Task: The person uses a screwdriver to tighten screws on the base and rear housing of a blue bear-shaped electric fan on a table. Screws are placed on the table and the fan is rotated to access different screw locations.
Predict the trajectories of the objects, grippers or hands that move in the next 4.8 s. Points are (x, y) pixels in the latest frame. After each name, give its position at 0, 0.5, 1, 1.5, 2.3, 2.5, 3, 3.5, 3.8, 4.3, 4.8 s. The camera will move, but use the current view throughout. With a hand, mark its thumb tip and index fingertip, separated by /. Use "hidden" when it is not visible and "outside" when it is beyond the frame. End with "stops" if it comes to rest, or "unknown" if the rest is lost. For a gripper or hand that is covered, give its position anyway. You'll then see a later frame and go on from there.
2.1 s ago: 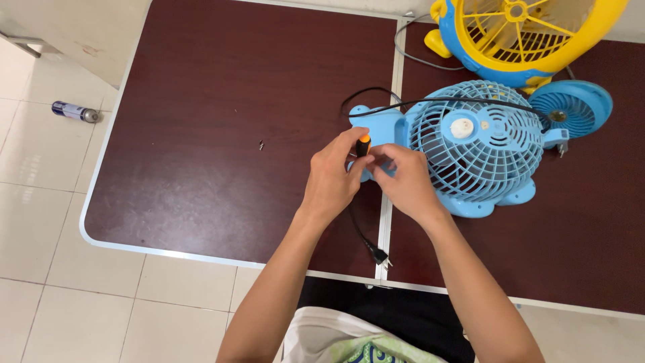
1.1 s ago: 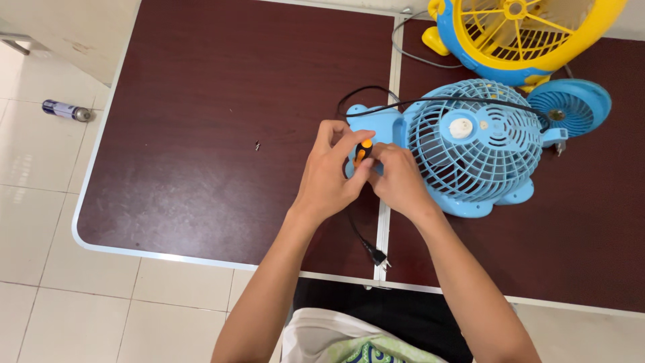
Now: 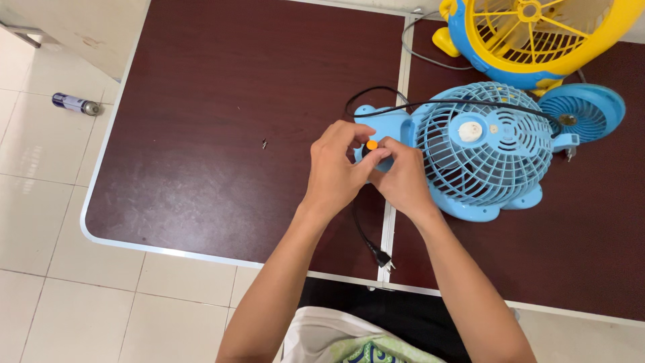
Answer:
left hand: (385, 151)/(372, 136) (373, 152)/(380, 140) (386, 149)/(377, 140) (385, 152)/(383, 132) (385, 156)/(379, 136) (384, 154)/(381, 138) (369, 154)/(379, 140) (387, 161)/(365, 147) (374, 163)/(383, 146) (382, 152)/(372, 137) (371, 154)/(375, 142)
right hand: (366, 167)/(374, 156) (367, 164)/(369, 160) (365, 165)/(375, 155) (369, 162)/(371, 154) (369, 166)/(368, 158) (368, 165)/(370, 152) (367, 169)/(367, 158) (372, 167)/(373, 164) (365, 167)/(367, 152) (368, 168)/(366, 162) (362, 171)/(358, 160)

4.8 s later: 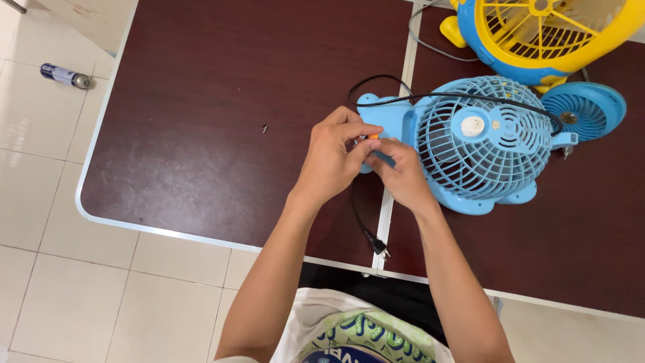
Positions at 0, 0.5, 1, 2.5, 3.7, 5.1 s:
left hand: (375, 142)/(380, 129) (390, 142)/(375, 125) (376, 147)/(385, 133) (386, 144)/(372, 136) (382, 152)/(380, 141) (386, 145)/(370, 140)
right hand: (364, 159)/(361, 147) (368, 157)/(370, 153) (367, 160)/(364, 151) (366, 157)/(374, 154) (363, 164)/(362, 148) (372, 157)/(370, 150)

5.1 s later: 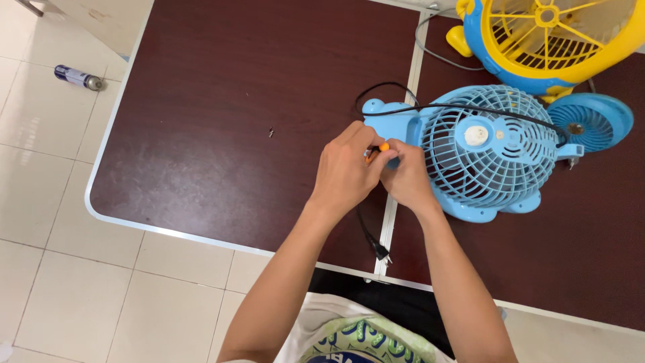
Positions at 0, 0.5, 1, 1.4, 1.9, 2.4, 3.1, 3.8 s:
black and orange screwdriver: (378, 151) (375, 146) (375, 149) (374, 147) (379, 150) (375, 148) (376, 153) (374, 121)
left hand: (393, 150)/(377, 145) (384, 148)/(376, 138) (386, 147)/(372, 141) (379, 153)/(377, 142) (391, 154)/(385, 141) (387, 155)/(382, 138) (377, 160)/(387, 136) (380, 135)/(381, 109)
right hand: (378, 162)/(376, 155) (373, 160)/(370, 155) (376, 160)/(371, 153) (373, 162)/(370, 151) (375, 163)/(372, 149) (370, 168)/(373, 147) (363, 169)/(382, 135) (387, 170)/(401, 140)

